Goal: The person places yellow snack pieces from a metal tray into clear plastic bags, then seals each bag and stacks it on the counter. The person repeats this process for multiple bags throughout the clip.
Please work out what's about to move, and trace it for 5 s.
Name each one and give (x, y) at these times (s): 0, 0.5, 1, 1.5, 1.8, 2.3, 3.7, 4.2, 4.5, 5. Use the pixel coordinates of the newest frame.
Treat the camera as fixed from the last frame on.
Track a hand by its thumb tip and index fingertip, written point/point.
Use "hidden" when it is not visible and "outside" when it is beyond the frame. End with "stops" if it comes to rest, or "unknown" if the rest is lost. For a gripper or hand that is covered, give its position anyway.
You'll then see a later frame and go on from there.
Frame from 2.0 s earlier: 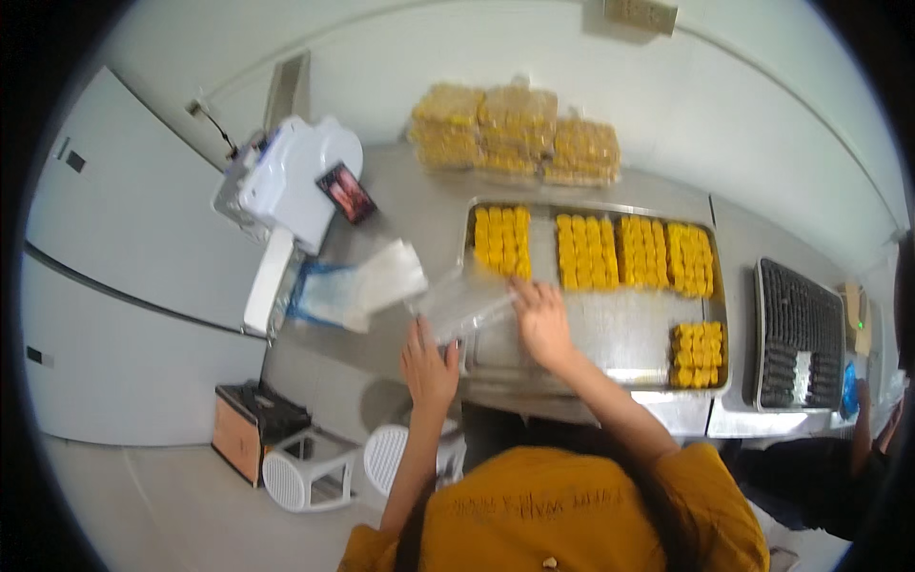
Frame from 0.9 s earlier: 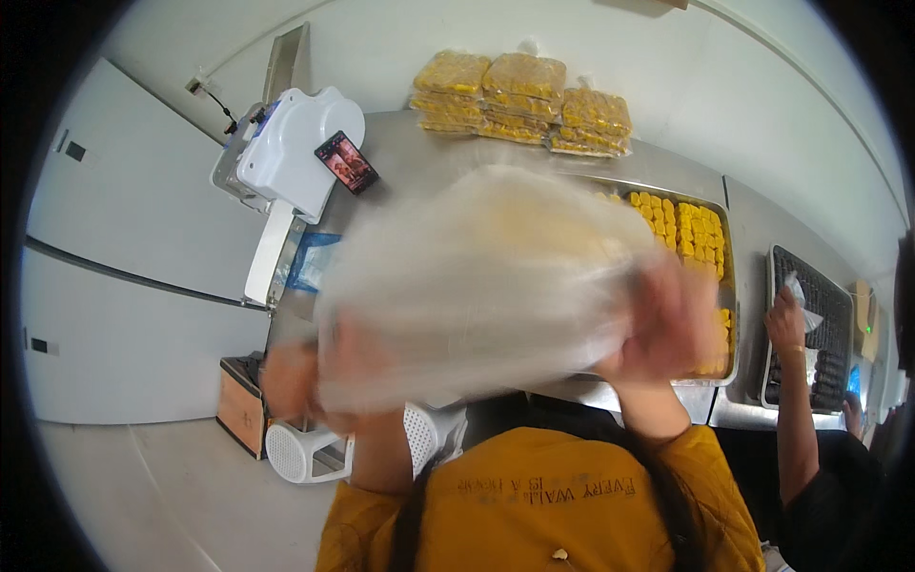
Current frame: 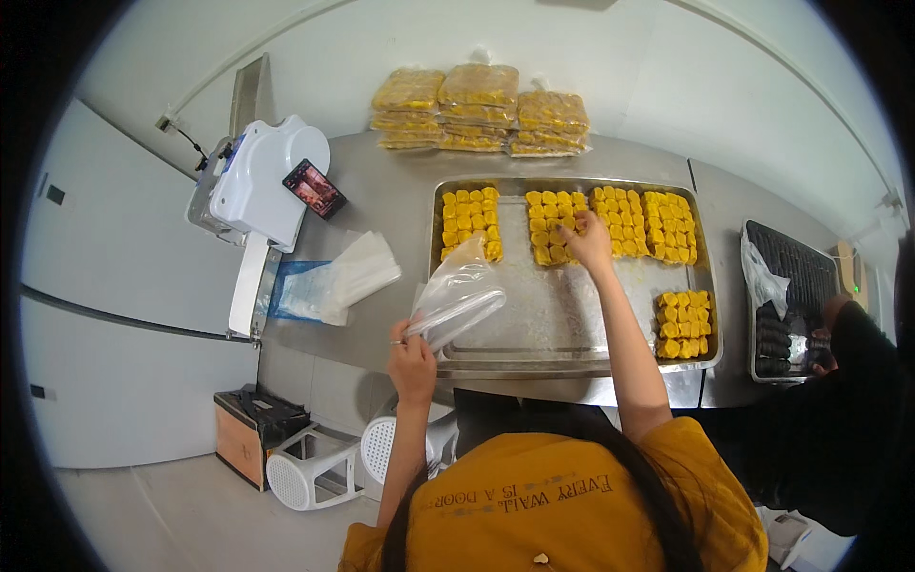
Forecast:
clear plastic bag: (457, 296) (436, 297) (441, 278) (459, 253) (457, 265) (472, 267) (505, 274) (546, 248) (540, 254) (382, 261)
block of yellow snack pieces: (558, 227) (549, 228) (556, 243) (505, 334) (504, 314) (514, 289) (505, 282) (542, 243) (534, 244) (390, 256)
left hand: (419, 340)/(421, 331) (408, 345)/(405, 341) (420, 337)/(415, 314) (439, 312)/(431, 279) (450, 320)/(446, 286) (468, 331)/(463, 297) (558, 305)/(565, 287) (557, 308)/(549, 297) (609, 354)/(592, 350) (342, 290)/(347, 289)
right hand: (561, 230)/(581, 213) (553, 218)/(567, 217) (574, 231)/(562, 227) (528, 315)/(503, 305) (524, 293)/(503, 286) (535, 274)/(519, 266) (543, 276)/(525, 266) (595, 243)/(569, 227) (585, 241)/(551, 220) (363, 245)/(366, 225)

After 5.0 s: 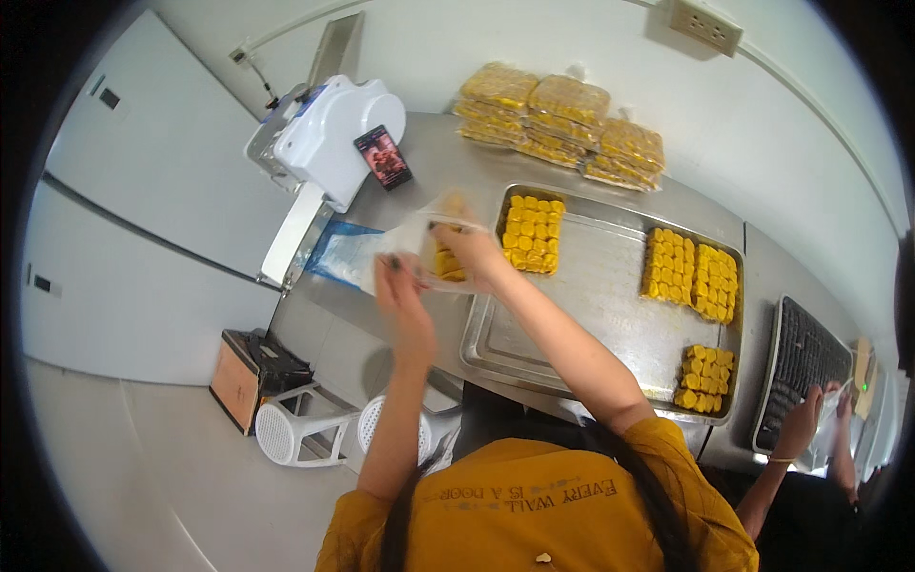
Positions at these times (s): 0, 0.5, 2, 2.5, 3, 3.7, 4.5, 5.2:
clear plastic bag: (446, 246) (388, 295) (399, 340) (412, 314) (426, 303) (425, 331) (429, 321) (393, 338)
block of yellow snack pieces: (453, 243) (388, 307) (403, 347) (416, 320) (427, 306) (425, 334) (428, 324) (393, 341)
left hand: (402, 264)/(406, 265) (369, 260)/(365, 269) (386, 298)/(402, 292) (427, 299)/(435, 290) (401, 289)/(421, 286) (425, 296)/(436, 291) (355, 350)/(346, 328) (383, 322)/(382, 316)
right hand: (430, 225)/(435, 207) (412, 271)/(415, 264) (375, 315)/(377, 262) (359, 262)/(357, 268) (403, 303)/(421, 268) (417, 303)/(408, 284) (419, 250)/(405, 252) (407, 325)/(406, 316)

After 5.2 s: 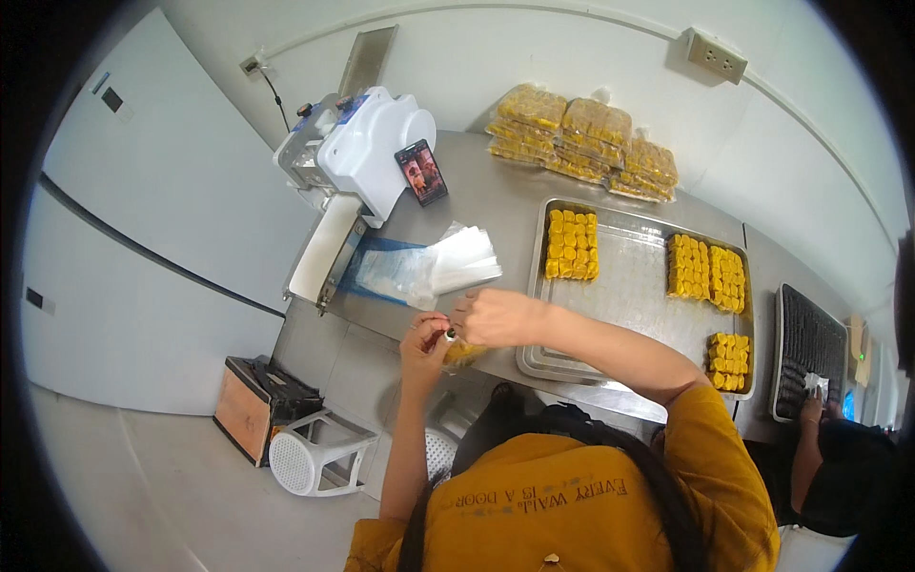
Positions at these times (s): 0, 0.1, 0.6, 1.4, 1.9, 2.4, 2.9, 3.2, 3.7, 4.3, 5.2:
clear plastic bag: (463, 347) (466, 350) (477, 304) (498, 307) (498, 304) (503, 303) (509, 307) (512, 311) (615, 279) (651, 153) (655, 150)
block of yellow snack pieces: (463, 350) (466, 353) (477, 304) (497, 309) (497, 306) (502, 306) (509, 310) (512, 313) (615, 282) (651, 153) (655, 150)
left hand: (449, 333)/(448, 327) (456, 334)/(455, 326) (471, 322)/(472, 311) (486, 322)/(491, 317) (485, 315)/(490, 310) (486, 314)/(489, 310) (496, 322)/(499, 312) (505, 307)/(507, 299) (590, 271)/(600, 243) (452, 374)/(459, 360) (463, 333)/(470, 318)
right hand: (479, 332)/(476, 324) (478, 330)/(478, 325) (483, 326)/(484, 319) (496, 322)/(501, 319) (500, 318)/(505, 312) (498, 318)/(502, 314) (502, 302)/(504, 310) (522, 296)/(519, 289) (627, 305)/(631, 280) (670, 162)/(676, 151) (480, 272)/(476, 264)

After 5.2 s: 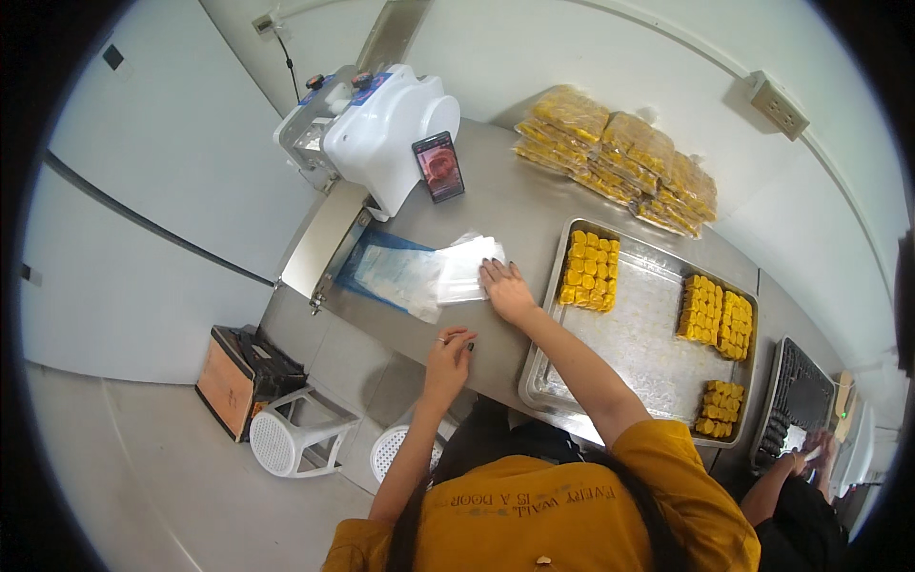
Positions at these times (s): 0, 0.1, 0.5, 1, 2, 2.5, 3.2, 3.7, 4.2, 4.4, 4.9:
clear plastic bag: hidden hidden (471, 283) (500, 296) (493, 266) (440, 271) (484, 257) (514, 321) (465, 400) (467, 419) (536, 416)
clear plastic bag: hidden hidden hidden hidden (484, 269) (434, 271) (478, 254) (506, 323) (461, 406) (464, 424) (529, 422)
bunch of empty plastic bags: (466, 270) (466, 270) (466, 270) (466, 270) (466, 270) (494, 243) (500, 249) stops
left hand: (465, 351)/(474, 336) (464, 353)/(472, 338) (465, 303)/(456, 276) (490, 309)/(488, 282) (433, 270)/(429, 269) (376, 275)/(385, 257) (404, 209)/(409, 184) (440, 276)/(440, 257) (355, 404)/(367, 406) (346, 428)/(359, 428) (505, 428)/(500, 403)
right hand: (489, 285)/(486, 274) (492, 288)/(489, 282) (492, 279)/(491, 275) (510, 293)/(513, 280) (562, 257)/(567, 257) (511, 239)/(514, 219) (532, 273)/(533, 267) (604, 290)/(589, 298) (533, 341)/(536, 362) (525, 350)/(543, 381) (540, 357)/(545, 373)

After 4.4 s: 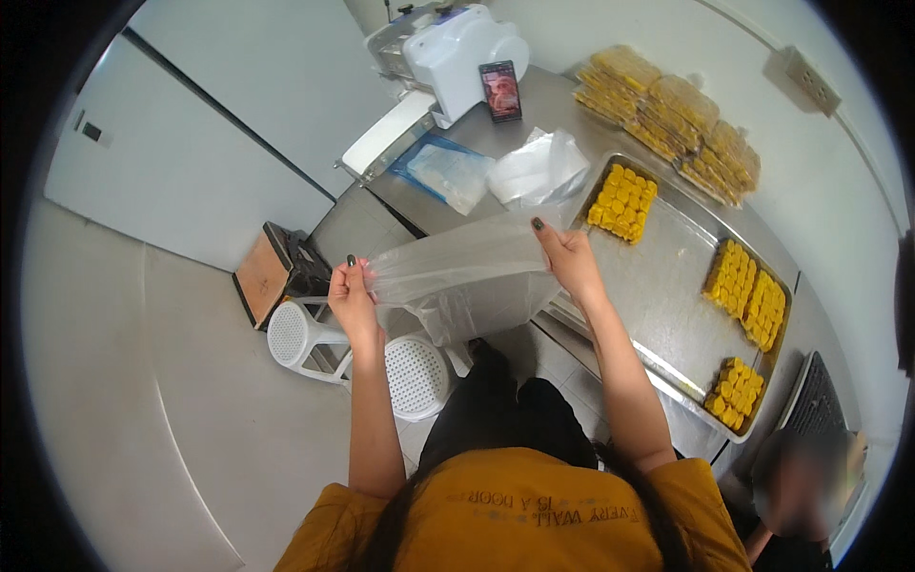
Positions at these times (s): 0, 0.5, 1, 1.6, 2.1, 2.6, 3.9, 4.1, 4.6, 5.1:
clear plastic bag: (465, 279) (532, 289) (492, 230) (495, 187) (480, 203) (482, 209) (567, 145) (663, 219) (618, 212) (684, 265)
clear plastic bag: (460, 283) (524, 294) (483, 231) (490, 192) (474, 204) (475, 211) (521, 176) (509, 193) (537, 158) hidden
left hand: (351, 260)/(363, 266) (497, 289)/(500, 268) (449, 191)/(452, 196) (470, 165)/(470, 173) (473, 155)/(473, 162) (490, 166)/(491, 168) (476, 155)/(484, 158) (450, 160)/(454, 163) (506, 163)/(515, 138) (663, 212)/(638, 223)
right hand: (536, 223)/(550, 264) (546, 223)/(551, 250) (545, 186)/(559, 167) (521, 158)/(516, 168) (495, 165)/(495, 170) (507, 175)/(506, 176) (650, 146)/(651, 138) (782, 229)/(783, 219) (659, 171)/(655, 167) (729, 257)/(727, 289)

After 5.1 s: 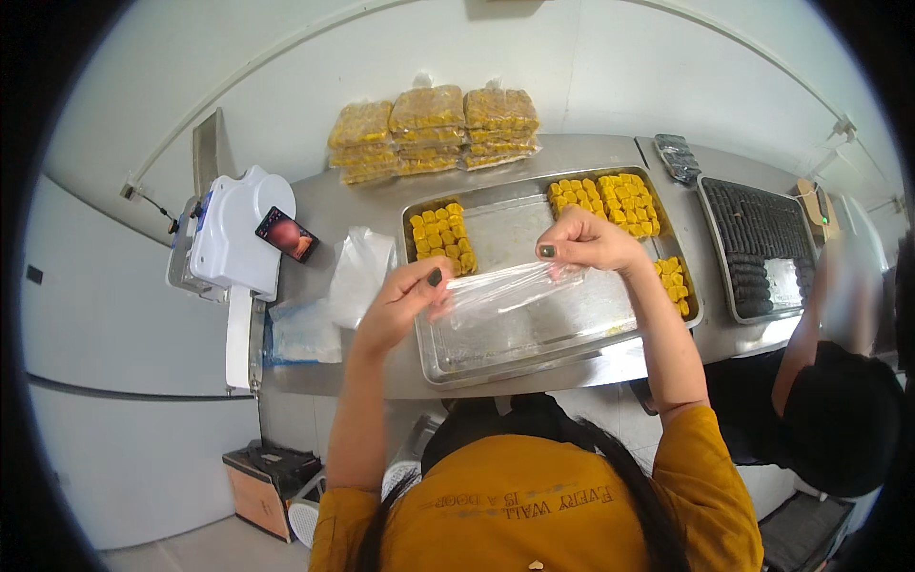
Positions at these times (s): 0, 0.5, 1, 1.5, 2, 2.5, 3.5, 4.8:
clear plastic bag: (500, 297) (444, 229) (431, 244) (417, 267) (372, 297) (425, 330) (421, 323) (413, 329)
block of yellow snack pieces: (442, 240) (442, 240) (442, 240) (442, 240) (442, 240) (442, 240) (443, 246) (476, 252)
left hand: (446, 277)/(438, 299) (388, 235)/(382, 224) (384, 274)/(374, 266) (358, 325)/(357, 302) (357, 346)/(348, 325) (385, 362)/(381, 351) (417, 356)/(397, 342) (393, 355)/(385, 344)
right hand: (533, 254)/(559, 271) (502, 218)/(492, 206) (500, 220)/(491, 207) (462, 259)/(446, 251) (446, 307)/(427, 299) (468, 295)/(464, 291) (450, 216)/(448, 227) (515, 225)/(479, 229)

